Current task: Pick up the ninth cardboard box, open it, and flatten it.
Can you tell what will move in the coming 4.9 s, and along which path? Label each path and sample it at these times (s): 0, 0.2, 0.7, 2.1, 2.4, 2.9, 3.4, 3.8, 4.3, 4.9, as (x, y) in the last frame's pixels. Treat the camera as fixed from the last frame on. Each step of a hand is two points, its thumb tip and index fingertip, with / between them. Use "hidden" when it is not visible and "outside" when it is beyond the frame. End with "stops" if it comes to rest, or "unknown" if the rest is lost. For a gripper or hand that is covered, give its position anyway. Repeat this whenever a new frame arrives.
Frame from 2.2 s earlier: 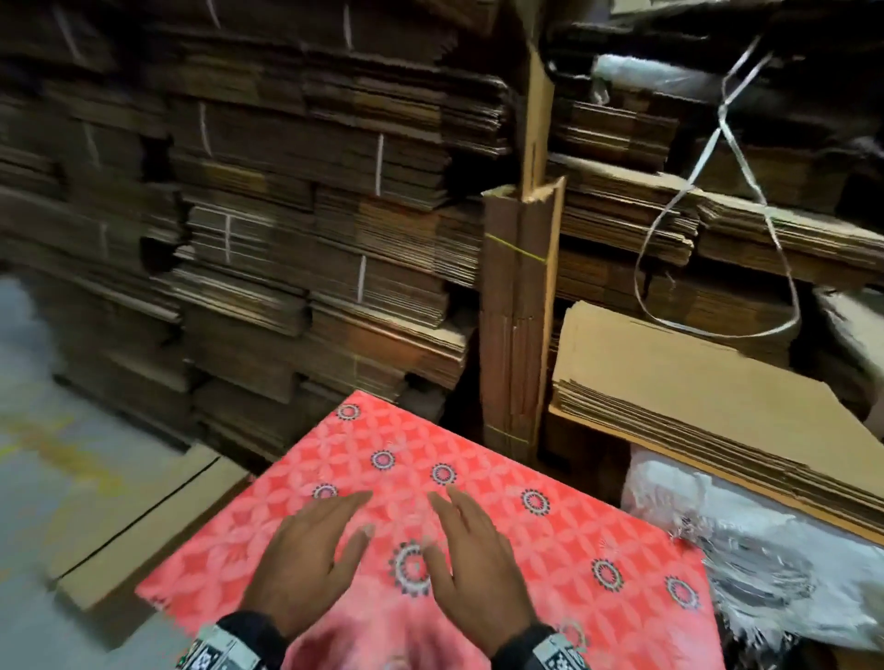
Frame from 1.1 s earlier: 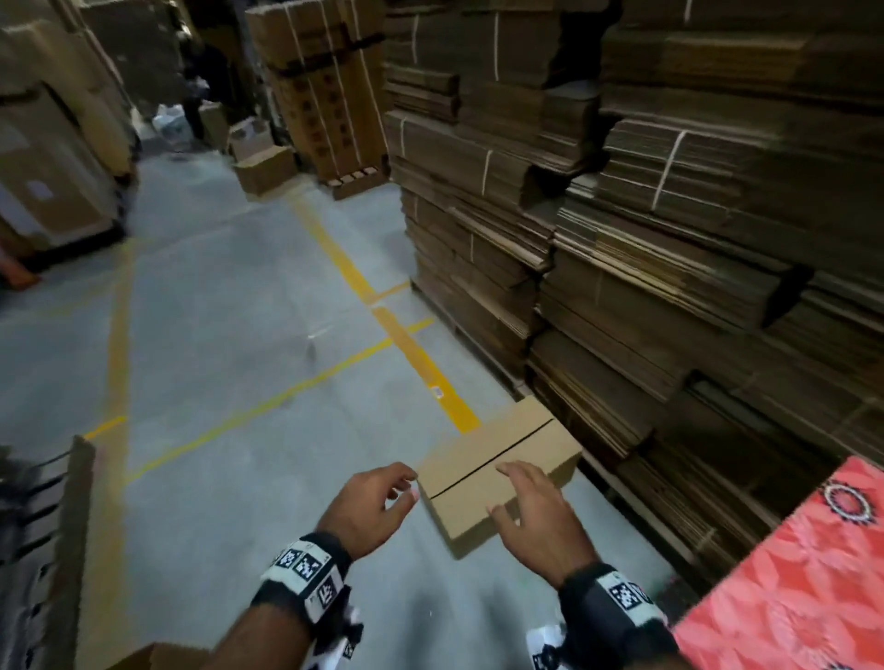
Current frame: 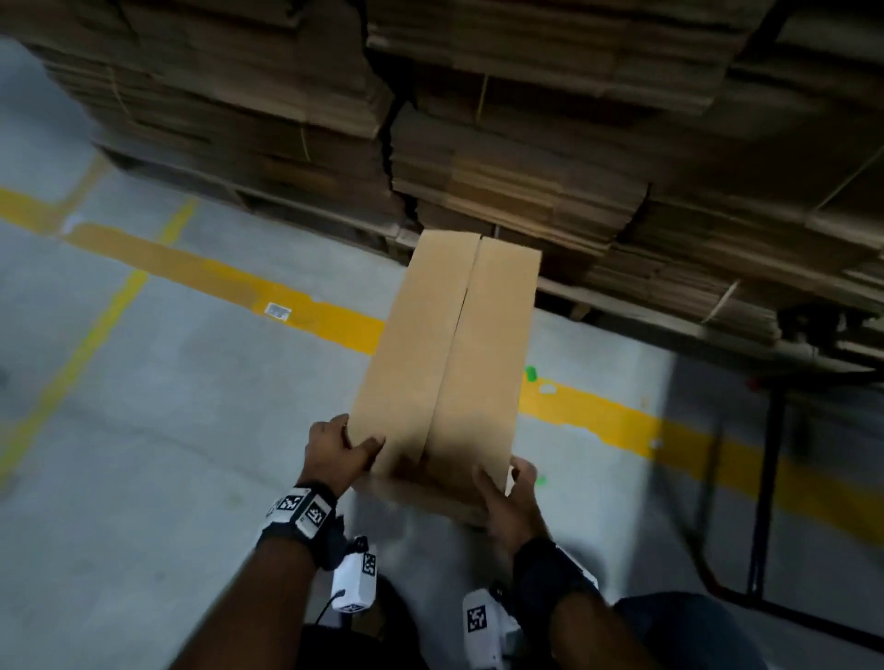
brown cardboard box: (449, 370) (454, 398) (535, 118) hidden hidden hidden hidden hidden hidden hidden
left hand: (386, 435)/(362, 437) (380, 419)/(360, 403) unknown
right hand: (472, 467)/(499, 460) (537, 435)/(571, 428) unknown

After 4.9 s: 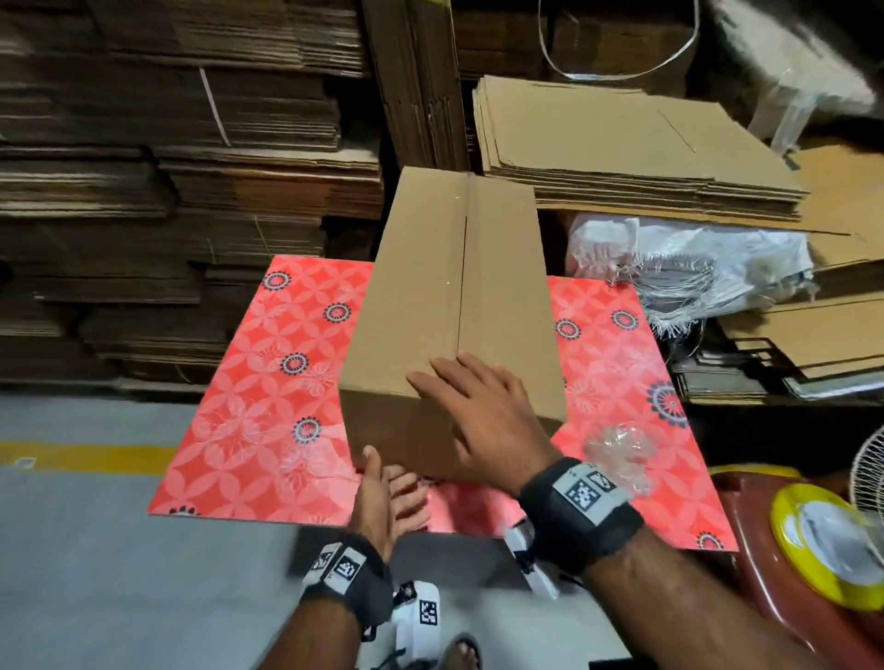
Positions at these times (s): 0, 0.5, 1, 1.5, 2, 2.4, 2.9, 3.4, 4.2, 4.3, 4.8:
brown cardboard box: (456, 318) (453, 312) (456, 300) (453, 296) (450, 310) (451, 312) (453, 316) (453, 314) (437, 317) (431, 315) (395, 307)
strip of clear packing tape: (464, 269) (464, 269) (464, 269) (452, 271) (448, 280) (453, 290) (461, 296) (469, 291) (450, 284) (443, 282) (400, 266)
left hand: (369, 443)/(412, 467) (418, 405)/(418, 367) (408, 408)/(415, 363) (407, 407)/(415, 364) (410, 405)/(415, 365) (448, 405)/(429, 375) (452, 444)/(461, 401) (450, 447)/(457, 400) (434, 438)/(432, 403) (426, 435)/(420, 403) (382, 413)/(362, 390)
right hand: (457, 437)/(418, 371) (457, 424)/(469, 352) (440, 428)/(441, 389) (433, 397)/(442, 387) (461, 363)/(468, 370) (471, 362)/(478, 367) (484, 351)/(488, 356) (511, 325)/(510, 330) (458, 384)/(466, 377) (454, 377)/(459, 377) (405, 349)/(418, 345)

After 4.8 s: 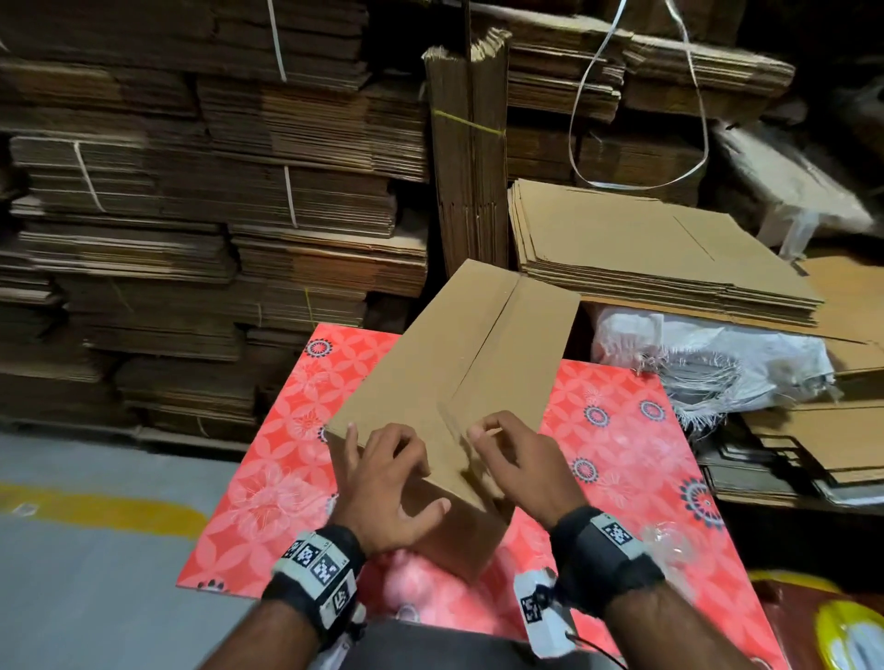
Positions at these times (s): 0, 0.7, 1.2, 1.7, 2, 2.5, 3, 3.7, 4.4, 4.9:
brown cardboard box: (459, 398) (444, 399) (436, 399) (431, 407) (423, 402) (441, 404) (417, 433) (403, 421) (407, 415) (394, 418)
strip of clear packing tape: (477, 366) (485, 369) (467, 379) (460, 376) (452, 369) (482, 371) (517, 401) (510, 385) (515, 390) (503, 389)
left hand: (441, 501)/(422, 476) (412, 498)/(387, 481) (421, 525)/(392, 472) (339, 470)/(340, 438) (315, 436)/(331, 412) (361, 423)/(338, 383) (331, 412)/(327, 374) (379, 406)/(380, 373) (423, 417)/(416, 386) (424, 415)/(416, 381)
right hand: (469, 440)/(478, 435) (459, 421)/(454, 401) (419, 482)/(420, 442) (396, 443)/(407, 416) (413, 401)/(413, 395) (384, 379)/(405, 367) (524, 377)/(538, 355) (511, 376)/(508, 357) (523, 391)/(523, 394) (498, 380)/(504, 370)

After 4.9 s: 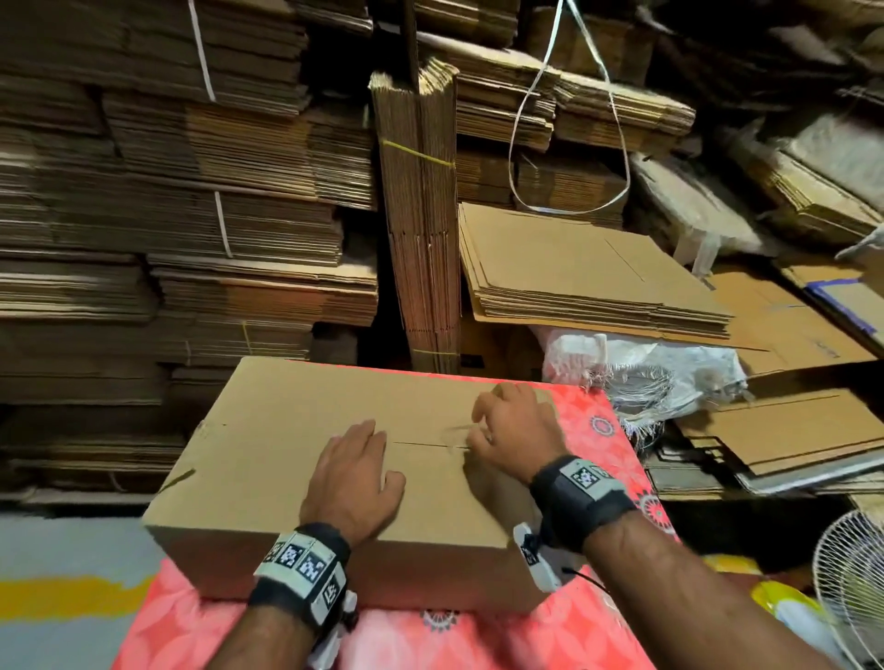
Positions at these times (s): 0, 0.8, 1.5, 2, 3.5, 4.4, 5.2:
brown cardboard box: (362, 477) (369, 485) (402, 479) (390, 484) (417, 472) (424, 470) (443, 459)
strip of clear packing tape: (472, 431) (566, 453) (557, 455) (544, 438) (575, 465) (628, 506) hidden
left hand: (396, 472)/(383, 431) (396, 475)/(381, 435) (543, 510)/(507, 452) (529, 500)/(509, 449) (552, 502)/(521, 452) (555, 496)/(522, 450) (563, 489)/(530, 448)
right hand: (470, 426)/(474, 414) (586, 453)/(593, 456) (578, 454)/(573, 462) (526, 439)/(528, 418) (580, 453)/(567, 436) (631, 488)/(618, 481) (596, 572)/(606, 539)

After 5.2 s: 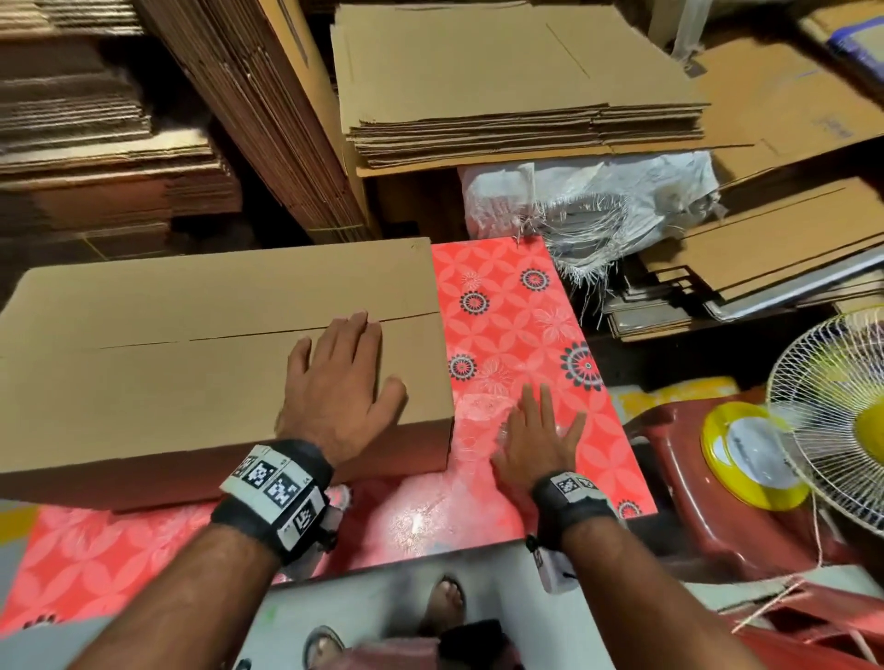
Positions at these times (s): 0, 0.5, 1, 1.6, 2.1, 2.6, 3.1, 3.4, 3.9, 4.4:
brown cardboard box: (221, 373) (181, 387) (201, 392) (96, 410) (153, 394) (177, 371) (206, 338) (230, 317) (241, 317) (185, 330)
left hand: (395, 379)/(374, 333) (333, 420)/(299, 303) (179, 446)/(180, 314) (98, 390)/(68, 360) (176, 542)/(161, 430) (168, 435)/(171, 348) (168, 440)/(182, 403) (158, 351)/(160, 334) (119, 341)/(135, 307) outside
right hand: (494, 442)/(514, 406) (347, 344)/(344, 291) (257, 389)/(285, 333) (151, 397)/(197, 357) (204, 486)/(229, 390) (214, 285)/(213, 245) (230, 142)/(223, 121) (253, 143)/(235, 111) (261, 219)/(227, 126) (330, 277)/(299, 202)

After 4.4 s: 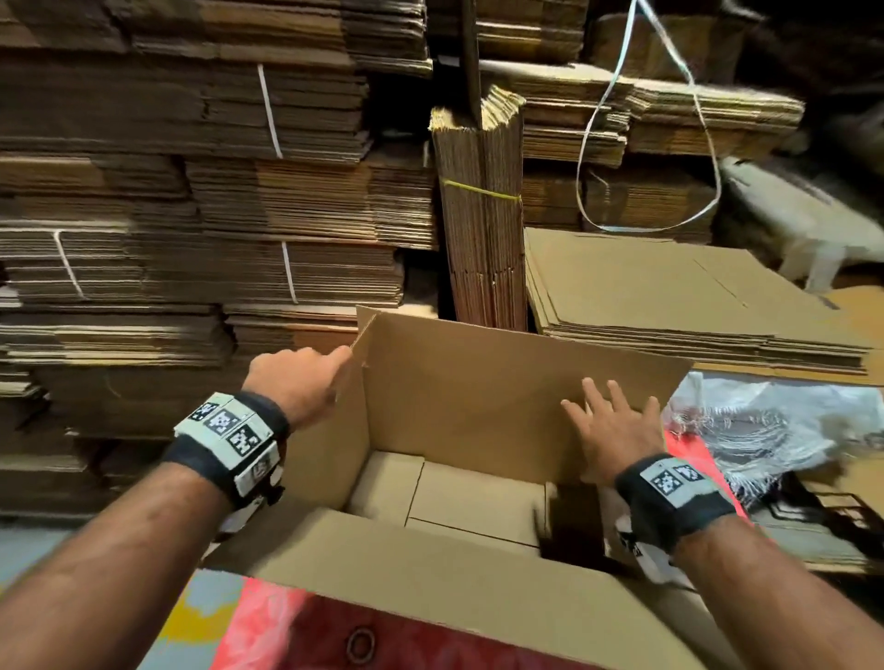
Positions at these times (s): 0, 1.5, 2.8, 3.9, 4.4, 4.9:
brown cardboard box: (470, 497) (501, 488) (490, 521) (497, 484) (502, 496) (500, 509)
left hand: (338, 384)/(342, 361) (329, 499)/(347, 408) (374, 503)/(346, 453) (423, 535)/(382, 447) (423, 541)/(382, 451) (430, 584)/(396, 473)
right hand: (585, 469)/(561, 397) (625, 517)/(714, 435) (602, 579)/(636, 501) (599, 532)/(643, 483) outside/(498, 545) outside/(498, 543)

